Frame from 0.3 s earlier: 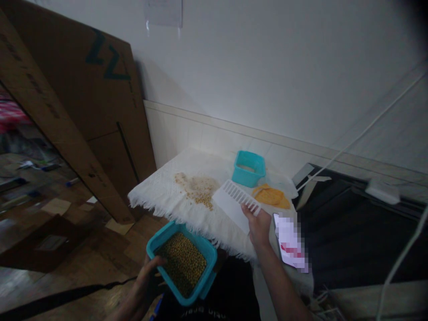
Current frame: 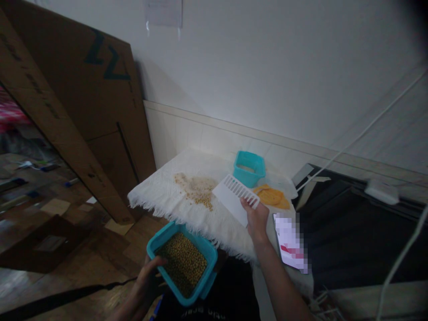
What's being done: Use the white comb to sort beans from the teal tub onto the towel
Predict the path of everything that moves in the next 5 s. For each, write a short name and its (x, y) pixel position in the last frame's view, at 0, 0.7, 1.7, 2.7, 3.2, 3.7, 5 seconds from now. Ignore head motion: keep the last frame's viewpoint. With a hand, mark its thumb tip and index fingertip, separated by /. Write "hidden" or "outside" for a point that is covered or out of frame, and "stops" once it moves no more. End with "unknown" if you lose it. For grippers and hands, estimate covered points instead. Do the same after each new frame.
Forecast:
white plastic comb: (235, 198) (228, 211) (224, 215) (229, 197) (217, 198) (206, 194) (214, 189)
loose pile of soybeans and rice: (199, 190) (198, 191) (198, 191) (197, 189) (192, 188) (183, 183) (187, 185)
right hand: (241, 197)/(241, 200) (233, 215)/(232, 219) (229, 218)/(227, 223) (233, 194)/(236, 199) (222, 194)/(225, 197) (210, 189)/(214, 191) (217, 187)/(221, 188)

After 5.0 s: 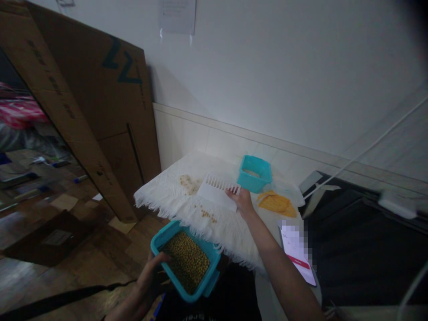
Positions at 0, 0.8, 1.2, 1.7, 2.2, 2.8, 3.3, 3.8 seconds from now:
white plastic comb: (219, 193) (209, 194) (208, 195) (206, 197) (206, 197) (219, 192) (217, 186) (214, 193)
right hand: (222, 190)/(226, 192) (213, 192)/(215, 192) (213, 194)/(214, 192) (212, 195)/(214, 193) (212, 195)/(213, 193) (224, 189)/(227, 191) (219, 185)/(222, 189) (219, 194)/(220, 197)

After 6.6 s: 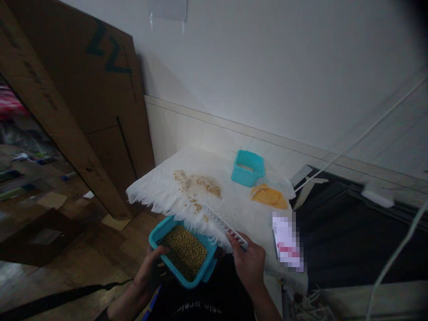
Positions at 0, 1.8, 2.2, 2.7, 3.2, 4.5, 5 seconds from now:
teal tub of soybeans: (184, 251) (179, 247) (179, 246) (178, 245) (178, 245) (175, 244) (175, 244)
white plastic comb: (225, 227) (220, 223) (215, 219) (224, 212) (223, 221) (217, 216) (212, 217)
right hand: (230, 234)/(224, 234) (224, 227)/(221, 231) (220, 223)/(216, 227) (227, 218)/(226, 220) (226, 223)/(224, 226) (220, 220)/(218, 222) (215, 222)/(213, 224)

